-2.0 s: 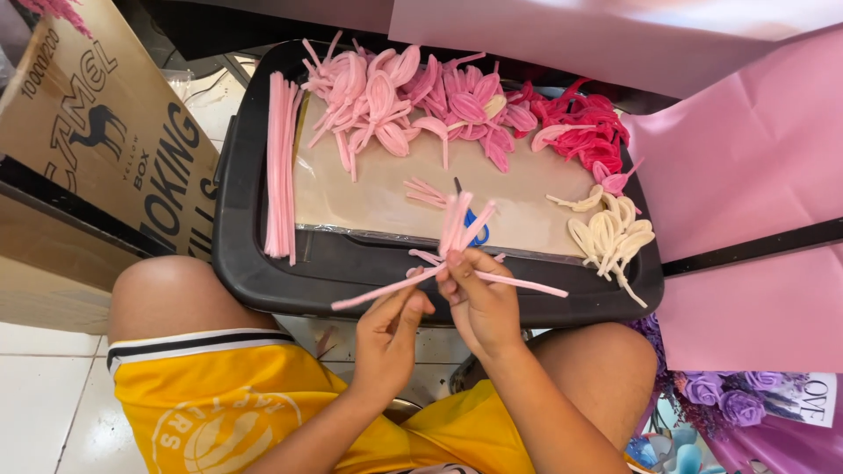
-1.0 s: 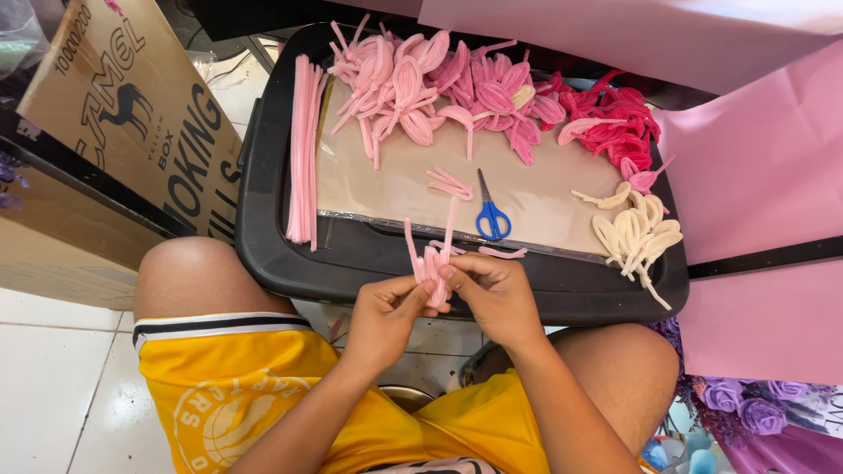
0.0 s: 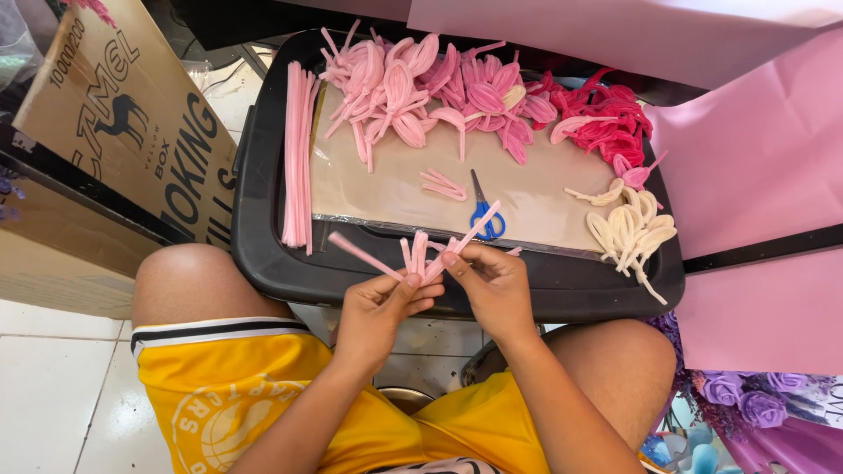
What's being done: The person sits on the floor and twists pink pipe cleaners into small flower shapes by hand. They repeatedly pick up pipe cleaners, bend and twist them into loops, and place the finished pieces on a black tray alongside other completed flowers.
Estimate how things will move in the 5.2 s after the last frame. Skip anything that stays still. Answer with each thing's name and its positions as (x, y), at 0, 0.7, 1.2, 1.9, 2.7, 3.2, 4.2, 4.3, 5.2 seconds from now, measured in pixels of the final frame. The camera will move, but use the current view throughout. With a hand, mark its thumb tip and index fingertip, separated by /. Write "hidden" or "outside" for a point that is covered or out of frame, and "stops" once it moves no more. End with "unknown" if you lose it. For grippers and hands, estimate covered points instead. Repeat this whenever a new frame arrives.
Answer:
light pink pipe cleaner petal: (423, 267) (425, 290) (448, 261) (427, 285) (431, 287) (425, 284) (423, 289) (424, 290) (424, 296)
left hand: (418, 276)/(427, 265) (431, 289)/(445, 306) (434, 290)/(436, 274) (427, 290)/(440, 290) (428, 288)/(442, 290) (424, 285)/(437, 290) (423, 276)/(440, 289) (426, 279)/(442, 291) (428, 282)/(443, 304)
right hand: (439, 252)/(440, 254) (424, 279)/(422, 280) (458, 248)/(458, 254) (429, 278)/(427, 285) (434, 273)/(439, 287) (434, 267)/(433, 283) (429, 270)/(426, 279) (427, 273)/(423, 280) (436, 269)/(434, 277)

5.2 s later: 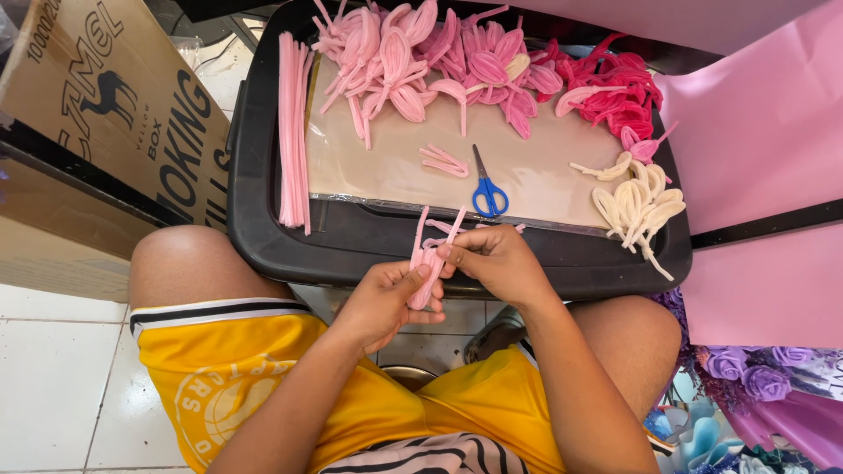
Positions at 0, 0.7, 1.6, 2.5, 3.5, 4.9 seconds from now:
light pink pipe cleaner petal: (425, 276) (423, 283) (411, 291) (416, 288) (418, 300) (410, 316)
left hand: (429, 263)/(445, 285) (426, 264)/(440, 290) (430, 286)/(426, 311) (432, 285)/(438, 307) (435, 297)/(439, 328) (437, 303)/(417, 335)
right hand: (437, 250)/(435, 258) (432, 264)/(425, 273) (424, 279)/(429, 281) (437, 283)/(436, 284) (442, 293)/(441, 300) (426, 297)/(423, 304)

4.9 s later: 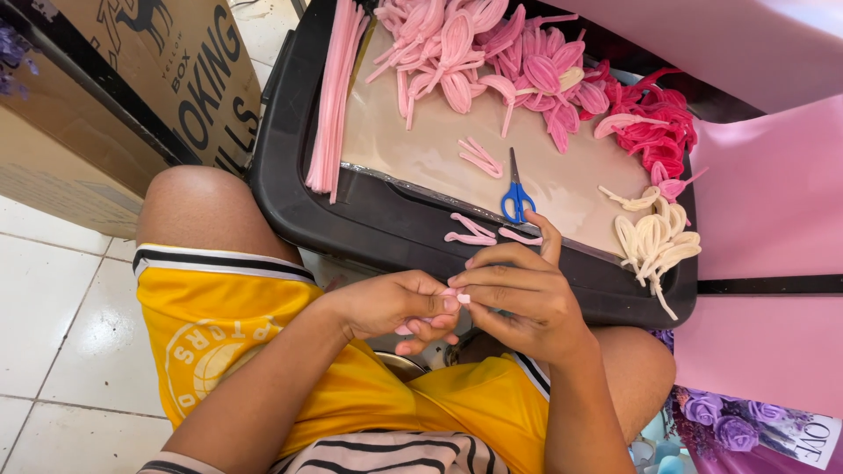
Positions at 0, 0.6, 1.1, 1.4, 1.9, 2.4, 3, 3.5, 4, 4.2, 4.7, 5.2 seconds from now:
light pink pipe cleaner petal: (436, 309) (432, 303) (439, 300) (441, 296) (436, 302) (445, 297) (444, 301) (438, 294) stops
left hand: (461, 301)/(437, 329) (459, 307)/(432, 332) (447, 298)/(425, 327) (448, 292)/(427, 321) (447, 294)/(422, 321) (452, 299)/(425, 328) (453, 303)/(423, 326) (449, 297)/(426, 322) (442, 288)/(424, 313) (443, 285)/(427, 312) (443, 298)/(423, 321) (443, 290)/(424, 314)
right hand: (459, 293)/(455, 300) (459, 303)/(448, 297) (456, 302)/(451, 302) (457, 300)/(452, 302) (459, 297)/(446, 293) (464, 280)/(456, 281) (484, 284)/(474, 284) (455, 294)/(442, 290) (453, 289)/(438, 289) (454, 287)/(439, 284) (452, 299)/(441, 300) (457, 311)/(445, 297)

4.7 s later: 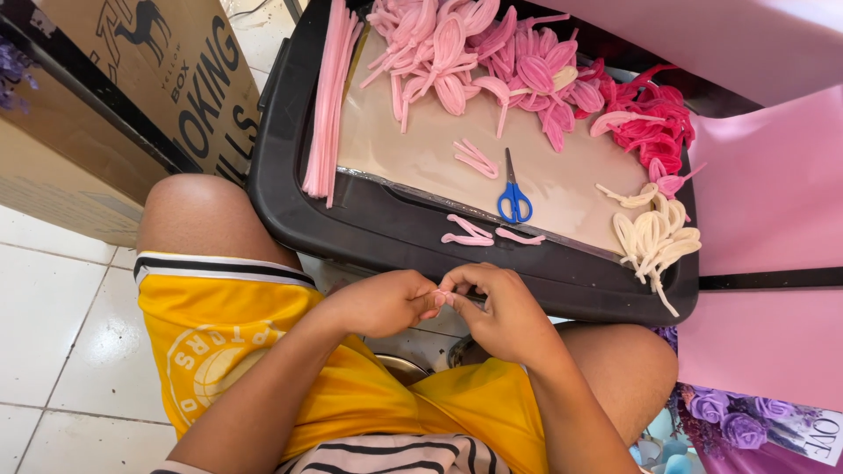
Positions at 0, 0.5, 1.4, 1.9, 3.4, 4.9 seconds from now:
light pink pipe cleaner petal: (441, 298) (438, 293) (437, 294) (437, 286) (441, 294) (430, 278)
left hand: (439, 298)/(419, 321) (438, 289)/(420, 314) (444, 278)/(421, 307) (441, 287)/(425, 308) (446, 293)/(423, 316) (436, 283)/(417, 313)
right hand: (447, 298)/(436, 299) (452, 310)/(440, 296) (453, 287)/(444, 283) (447, 279)/(456, 286) (460, 291)/(445, 290) (442, 278)/(434, 277)

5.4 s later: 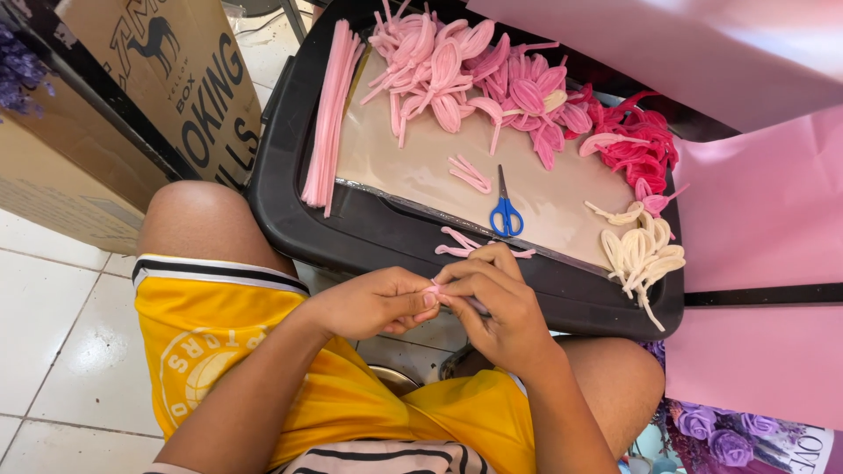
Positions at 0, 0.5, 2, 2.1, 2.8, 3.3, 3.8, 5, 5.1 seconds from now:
light pink pipe cleaner petal: (432, 291) (432, 296) (427, 299) (427, 301) (422, 298) (421, 298) (409, 274) (435, 266) (427, 259)
left hand: (435, 297)/(418, 327) (434, 300)/(417, 324) (432, 301)/(410, 325) (434, 303)/(410, 326) (429, 298)/(405, 322) (428, 300)/(400, 323) (410, 279)/(412, 290) (444, 253)/(442, 291) (434, 241)/(446, 272)
right hand: (439, 289)/(441, 293) (440, 293)/(448, 311) (456, 298)/(439, 299) (455, 299)/(439, 302) (437, 299)/(433, 304) (436, 296)/(435, 311) (438, 285)/(443, 281) (425, 280)/(430, 307) (424, 282)/(428, 309)

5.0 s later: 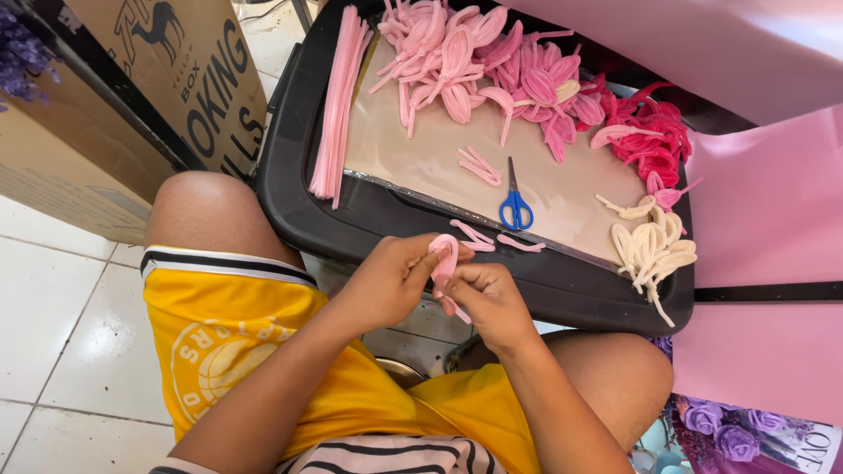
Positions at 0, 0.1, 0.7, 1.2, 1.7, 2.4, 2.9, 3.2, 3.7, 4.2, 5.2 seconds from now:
light pink pipe cleaner petal: (444, 259) (436, 252) (440, 269) (433, 262) (435, 256) (477, 240) (480, 259) (478, 258) (480, 256) (474, 286) (492, 303)
left hand: (453, 246)/(452, 285) (443, 235)/(456, 267) (442, 252)/(472, 253) (441, 246)/(466, 254) (439, 239)/(469, 248) (456, 257)/(463, 289) (455, 265)/(450, 300) (452, 268)/(448, 300) (448, 261)/(450, 262) (457, 305)/(452, 236) (471, 320)/(463, 327)
right hand: (433, 274)/(438, 302) (432, 275)/(436, 303) (433, 289)/(435, 317) (423, 292)/(427, 330) (427, 280)/(424, 311) (465, 246)/(442, 248) (482, 243)/(467, 264) (480, 251)/(482, 238) (509, 253)/(512, 210) (499, 285)/(493, 302) (519, 292)/(511, 309)

